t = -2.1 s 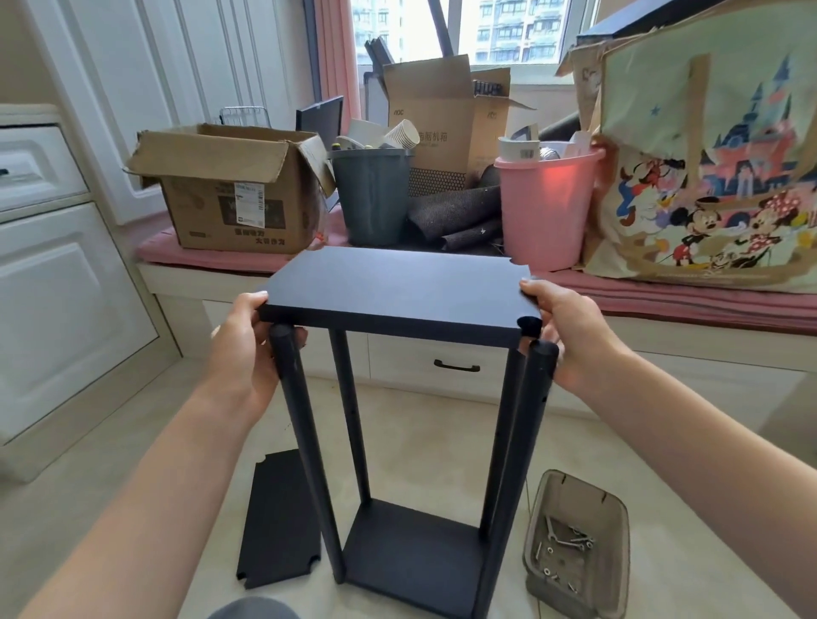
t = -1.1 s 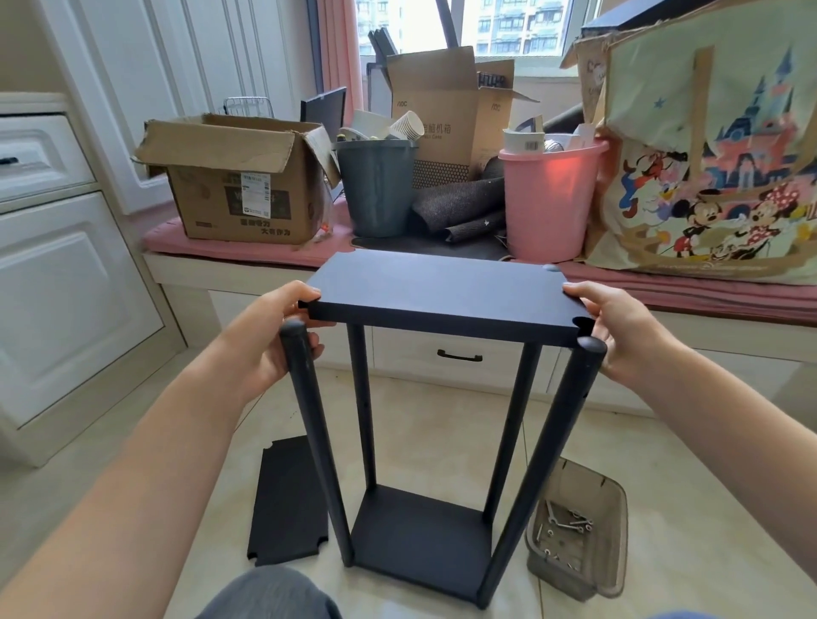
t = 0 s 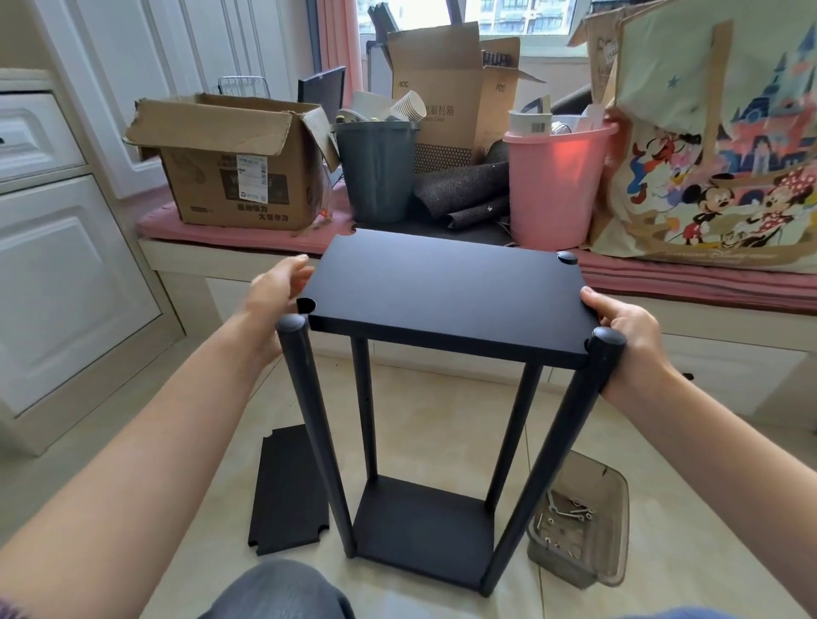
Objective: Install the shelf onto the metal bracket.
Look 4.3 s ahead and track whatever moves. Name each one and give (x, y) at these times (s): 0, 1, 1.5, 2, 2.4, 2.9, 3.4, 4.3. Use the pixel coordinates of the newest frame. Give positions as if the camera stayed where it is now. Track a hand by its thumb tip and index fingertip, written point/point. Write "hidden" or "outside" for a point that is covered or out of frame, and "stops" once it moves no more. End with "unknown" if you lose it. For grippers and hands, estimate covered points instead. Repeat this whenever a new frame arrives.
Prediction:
black notched shelf panel: (446, 294) (440, 291) (426, 282) (439, 287) (437, 280) (440, 283) (435, 281) (433, 324)
left hand: (310, 259)/(324, 277) (334, 264)/(343, 258) (298, 244)/(307, 257) (330, 233)/(337, 259) (332, 243)/(332, 261) (331, 246)/(328, 264) (314, 259)/(325, 269) (315, 329)/(329, 318)
right hand: (576, 291)/(555, 297) (576, 294)/(559, 303) (547, 276)/(540, 291) (555, 279)/(549, 291) (547, 278)/(545, 290) (547, 279)/(544, 289) (542, 279)/(540, 290) (541, 316)/(528, 310)

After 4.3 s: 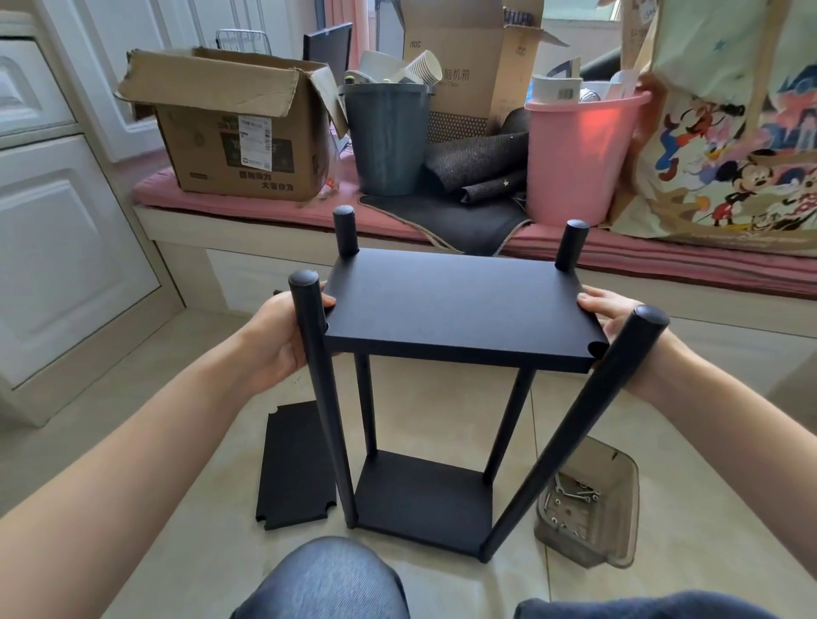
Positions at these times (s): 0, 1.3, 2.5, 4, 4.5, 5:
black notched shelf panel: (460, 304) (448, 367) (440, 382) (427, 364) (421, 364) (429, 369)
black four-post metal rack frame: (438, 415) (438, 415) (438, 415) (440, 371) (445, 379) (478, 388)
left hand: (333, 307)/(347, 295) (340, 366)/(353, 354) (339, 379)/(344, 380) (325, 358)/(341, 363) (491, 449)/(484, 388) (495, 454)/(501, 406)
right hand: (575, 298)/(562, 291) (551, 371)/(545, 361) (529, 386)/(525, 392) (510, 381)/(504, 383) (508, 383)/(491, 386) (499, 398)/(490, 402)

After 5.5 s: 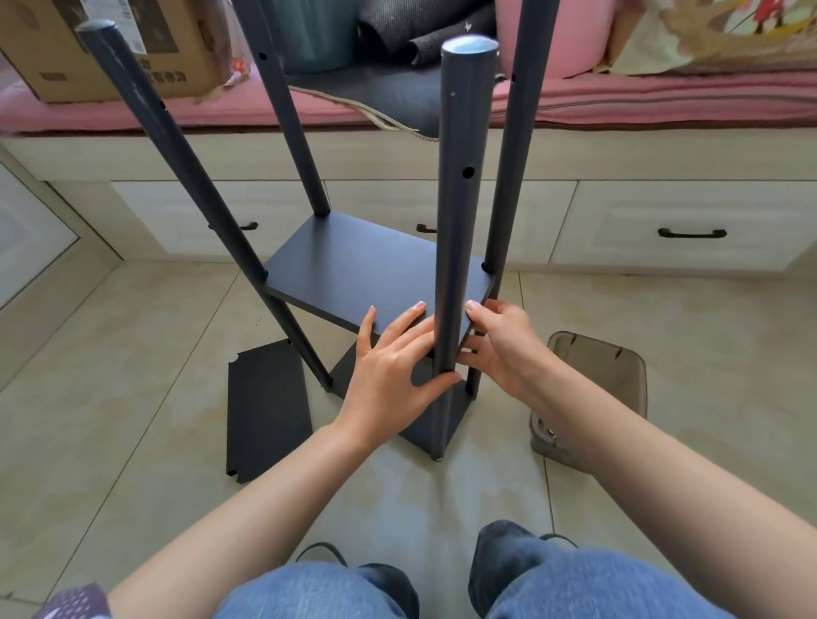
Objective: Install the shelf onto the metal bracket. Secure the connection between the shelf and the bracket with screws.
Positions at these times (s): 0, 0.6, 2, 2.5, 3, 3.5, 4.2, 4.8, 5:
black notched shelf panel: (377, 277) (377, 275) (397, 264) (409, 267) (406, 266) (385, 270) (370, 275) stops
black four-post metal rack frame: (377, 288) (376, 285) (392, 272) (403, 274) (399, 273) (383, 277) (372, 283) stops
silver screw: hidden hidden hidden hidden hidden (506, 344) (468, 362) stops
left hand: (454, 374)/(450, 323) (456, 366)/(452, 320) (477, 342)/(425, 286) (478, 339)/(430, 285) (482, 339)/(429, 287) (476, 344)/(420, 290) (465, 368)/(419, 305) (471, 365)/(423, 305) (471, 365)/(426, 304)
right hand: (468, 303)/(458, 306) (471, 304)/(456, 310) (595, 402)/(589, 397) (545, 414)/(550, 411) (546, 408)/(556, 411) (510, 357)/(514, 359) (471, 378)/(478, 381) (464, 368)/(473, 375) (466, 365)/(475, 372)

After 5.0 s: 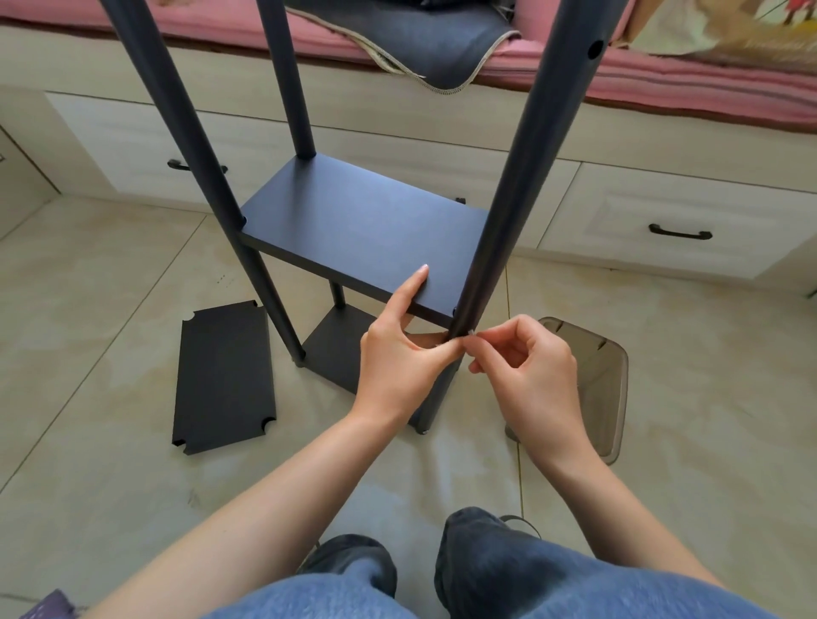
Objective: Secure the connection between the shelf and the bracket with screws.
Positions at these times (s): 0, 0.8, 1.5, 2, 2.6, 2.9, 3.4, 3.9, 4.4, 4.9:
left hand: (470, 339)/(425, 267) (443, 296)/(415, 288) (446, 299)/(426, 292) (449, 299)/(427, 290) (447, 296)/(428, 286) (448, 296)/(428, 287) (452, 300)/(428, 290) (452, 300)/(428, 291) (430, 312)/(411, 306) (447, 365)/(446, 286)
right hand: (467, 338)/(477, 347) (467, 332)/(477, 342) (473, 338)/(477, 338) (473, 338)/(475, 338) (476, 332)/(478, 333) (474, 330)/(481, 334) (471, 330)/(479, 329) (469, 329)/(486, 326) (448, 349)/(455, 285) (443, 350)/(447, 279)

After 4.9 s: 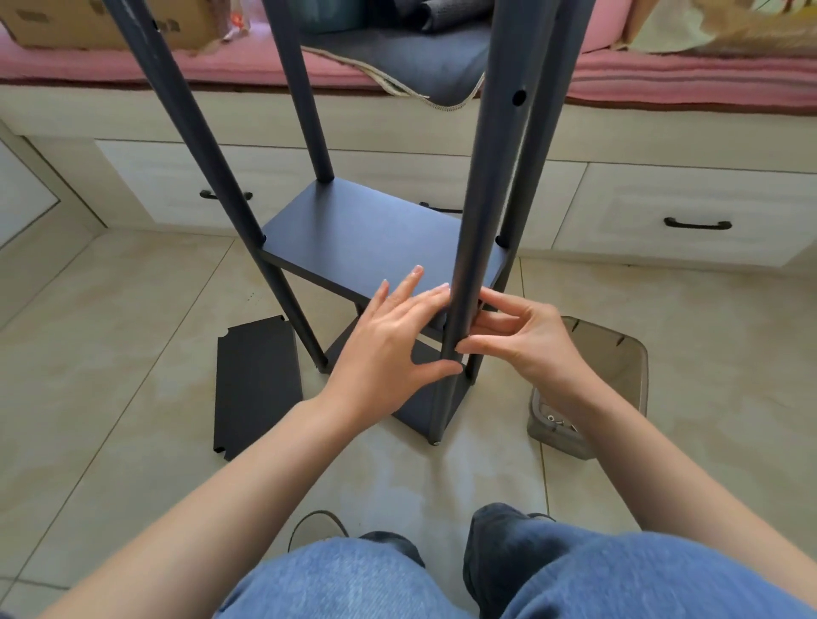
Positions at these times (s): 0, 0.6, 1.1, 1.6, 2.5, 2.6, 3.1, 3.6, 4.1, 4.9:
black notched shelf panel: (380, 249) (385, 247) (380, 239) (314, 253) (279, 250) (283, 249) (326, 238) (345, 232) (357, 231) (305, 230)
black four-post metal rack frame: (380, 259) (386, 257) (382, 249) (319, 263) (290, 269) (292, 272) (331, 266) (347, 256) (359, 254) (311, 257)
silver screw: hidden hidden hidden hidden (304, 277) (308, 275) (343, 272) (360, 272) (369, 273) (311, 266)
left hand: (458, 363)/(455, 290) (464, 346)/(456, 306) (445, 321)/(447, 257) (370, 311)/(363, 242) (313, 279)/(299, 227) (315, 280)/(302, 228) (347, 274)/(330, 222) (369, 278)/(349, 227) (378, 279)/(358, 226) (321, 270)/(302, 219)
right hand: (454, 349)/(454, 283) (488, 290)/(466, 294) (462, 269)/(451, 262) (381, 239)/(385, 243) (560, 298)/(547, 304) (576, 327)/(566, 333) (561, 402)/(564, 407) (560, 403)/(557, 399) (555, 404)/(555, 403) (536, 327)/(535, 321)

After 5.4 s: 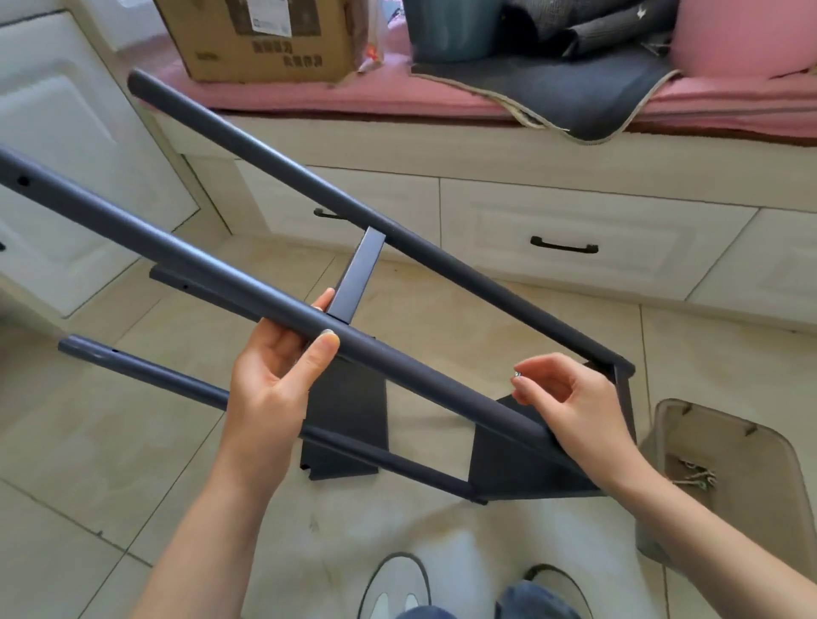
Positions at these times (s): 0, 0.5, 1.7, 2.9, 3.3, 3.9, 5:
black notched shelf panel: (337, 309) (299, 366) (300, 394) stops
black four-post metal rack frame: (351, 332) (317, 377) (308, 399) stops
silver screw: (328, 332) (284, 380) (282, 457) stops
small silver nut: (517, 374) (463, 377) hidden hidden hidden hidden hidden
left hand: (332, 334)/(326, 294) (283, 375)/(283, 358) (279, 453)/(280, 430) stops
right hand: (516, 383)/(515, 371) (464, 384)/(460, 372) (307, 424)/(303, 426) (309, 440)/(300, 447) (305, 436)/(302, 458) (298, 439)/(308, 458) (299, 437)/(298, 452)

